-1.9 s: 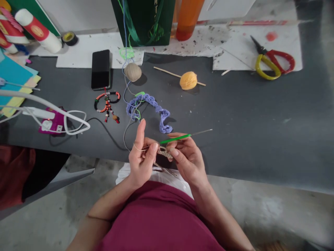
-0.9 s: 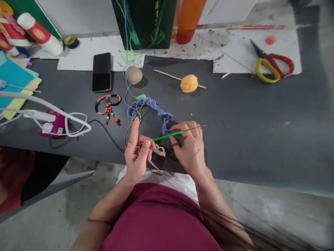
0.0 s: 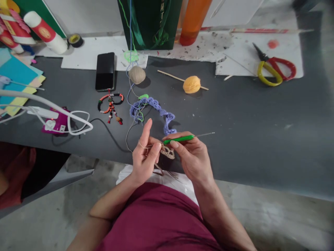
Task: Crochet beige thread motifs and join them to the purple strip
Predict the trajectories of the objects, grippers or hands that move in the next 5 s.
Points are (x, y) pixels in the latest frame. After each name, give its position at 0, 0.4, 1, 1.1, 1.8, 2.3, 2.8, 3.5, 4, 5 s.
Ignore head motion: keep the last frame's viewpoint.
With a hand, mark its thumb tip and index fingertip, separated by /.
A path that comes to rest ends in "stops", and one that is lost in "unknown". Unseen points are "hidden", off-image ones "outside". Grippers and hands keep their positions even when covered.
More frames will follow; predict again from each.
green-handled crochet hook: (178, 139) (189, 138) (192, 146) (185, 147) (188, 149) (183, 149) (213, 152) (212, 151) (214, 156) (189, 145)
left hand: (160, 142)/(154, 117) (169, 149)/(155, 116) (170, 151)/(157, 115) (168, 149)/(157, 116) (136, 129)/(135, 111) (166, 145)/(156, 117) (169, 146)/(163, 120) (171, 146)/(166, 123) (173, 149)/(167, 123) (174, 149)/(144, 119)
right hand: (169, 141)/(168, 139) (177, 138)/(178, 138) (175, 147)/(173, 146) (166, 151)/(169, 154) (168, 155)/(175, 166) (165, 152)/(166, 157) (200, 147)/(193, 149) (201, 146)/(192, 148) (195, 151)/(185, 153) (175, 147)/(176, 142)

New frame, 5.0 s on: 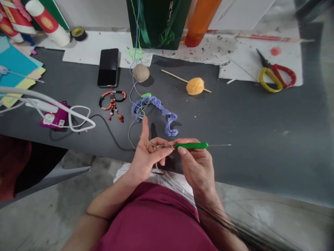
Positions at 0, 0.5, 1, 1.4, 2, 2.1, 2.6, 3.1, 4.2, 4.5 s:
green-handled crochet hook: (192, 146) (199, 138) (211, 139) (208, 146) (205, 190) (211, 208) (223, 250) (219, 238) (221, 216) (225, 219)
beige crochet motif with thread: (168, 152) (183, 152) (195, 156) (196, 167) (189, 215) (187, 222) (179, 220) (172, 217) (181, 205) (177, 202)
left hand: (176, 149)/(145, 118) (152, 160)/(162, 143) unknown
right hand: (177, 147)/(178, 142) (193, 139)/(190, 136) (204, 143)/(204, 137) (205, 150)/(203, 142) (196, 194)/(194, 182) (198, 211)/(197, 200) (195, 233)/(199, 233) (194, 234)/(191, 215) (202, 212)/(204, 200) (202, 212)/(204, 203)

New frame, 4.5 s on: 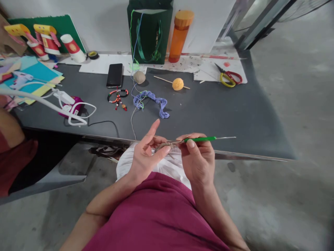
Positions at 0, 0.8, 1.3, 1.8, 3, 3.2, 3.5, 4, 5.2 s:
green-handled crochet hook: (200, 139) (206, 143) (191, 162) (186, 169) (200, 153) (186, 168) (199, 152) (200, 145) (184, 148)
beige crochet motif with thread: (171, 145) (162, 147) (162, 148) (168, 150) (170, 153) (168, 152) (170, 153) (167, 155) (169, 152)
left hand: (171, 147)/(160, 120) (165, 148)/(159, 121) (167, 148)/(161, 124) (170, 148)/(158, 120) (171, 152)/(166, 127) (171, 152)/(166, 127) (169, 153)/(166, 128) (167, 157)/(172, 135) (169, 152)/(166, 130)
right hand: (186, 138)/(188, 139) (188, 144)/(189, 144) (177, 153)/(170, 153) (172, 153)/(167, 152) (181, 151)/(181, 148) (172, 155)/(171, 154) (183, 150)/(183, 148) (189, 146)/(187, 146) (173, 148)/(176, 147)

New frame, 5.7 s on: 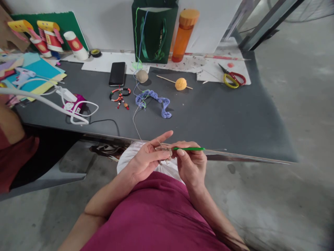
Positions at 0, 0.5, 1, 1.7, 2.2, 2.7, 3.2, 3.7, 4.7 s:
green-handled crochet hook: (188, 149) (193, 153) (201, 146) (192, 146) (192, 145) (192, 144) (185, 161) (191, 146) (194, 142)
beige crochet motif with thread: (168, 154) (166, 154) (166, 156) (166, 160) (174, 152) (175, 151) (171, 150) (176, 149) (175, 150)
left hand: (173, 153)/(172, 134) (173, 156)/(173, 135) (171, 158)/(176, 138) (175, 162)/(178, 139) (173, 152)/(161, 121) (174, 150)/(157, 119) (172, 148)/(151, 118) (173, 150)/(158, 121) (169, 149)/(159, 123)
right hand: (176, 150)/(177, 148) (178, 152)/(177, 150) (191, 147)/(188, 148) (184, 148)/(180, 149) (182, 145)/(180, 144) (179, 145)/(178, 144) (172, 151)/(170, 149) (181, 146)/(183, 143) (186, 143)/(183, 143)

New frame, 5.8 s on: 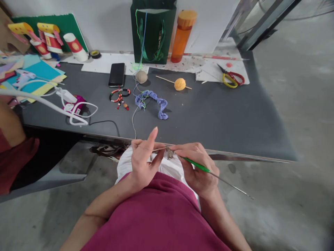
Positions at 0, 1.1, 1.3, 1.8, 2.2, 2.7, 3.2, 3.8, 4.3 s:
green-handled crochet hook: (196, 165) (198, 142) (189, 147) (189, 148) (186, 145) (186, 150) (195, 151) (196, 144) (182, 165)
left hand: (165, 150)/(160, 129) (169, 152)/(165, 129) (170, 153)/(165, 127) (171, 151)/(164, 127) (169, 152)/(155, 121) (168, 148)/(160, 125) (170, 150)/(164, 129) (169, 154)/(167, 134) (168, 149)/(162, 130)
right hand: (178, 156)/(171, 154) (188, 144)/(184, 143) (180, 146)/(179, 146) (179, 148)/(179, 147) (177, 145)/(176, 144) (173, 149)/(172, 148) (181, 149)/(181, 148) (187, 146)/(183, 146) (169, 156)/(168, 155)

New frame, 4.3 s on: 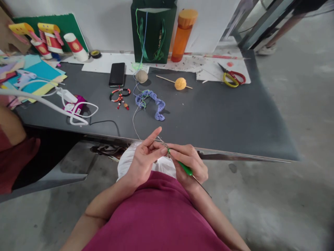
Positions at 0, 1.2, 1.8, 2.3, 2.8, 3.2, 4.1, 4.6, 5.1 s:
green-handled crochet hook: (182, 165) (188, 148) (184, 166) (202, 150) (194, 147) (195, 149) (188, 161) (200, 144) (182, 166)
left hand: (168, 149)/(163, 130) (173, 156)/(169, 132) (169, 149)/(162, 126) (169, 151)/(166, 130) (172, 154)/(167, 132) (169, 153)/(166, 132) (169, 151)/(165, 129) (168, 151)/(168, 134) (168, 149)/(164, 130)
right hand: (170, 156)/(168, 155) (183, 147)/(179, 147) (170, 156)/(169, 155) (188, 149)/(186, 148) (181, 147)/(181, 146) (181, 148)/(180, 147) (173, 154)/(172, 152) (189, 145)/(186, 146) (170, 156)/(168, 154)

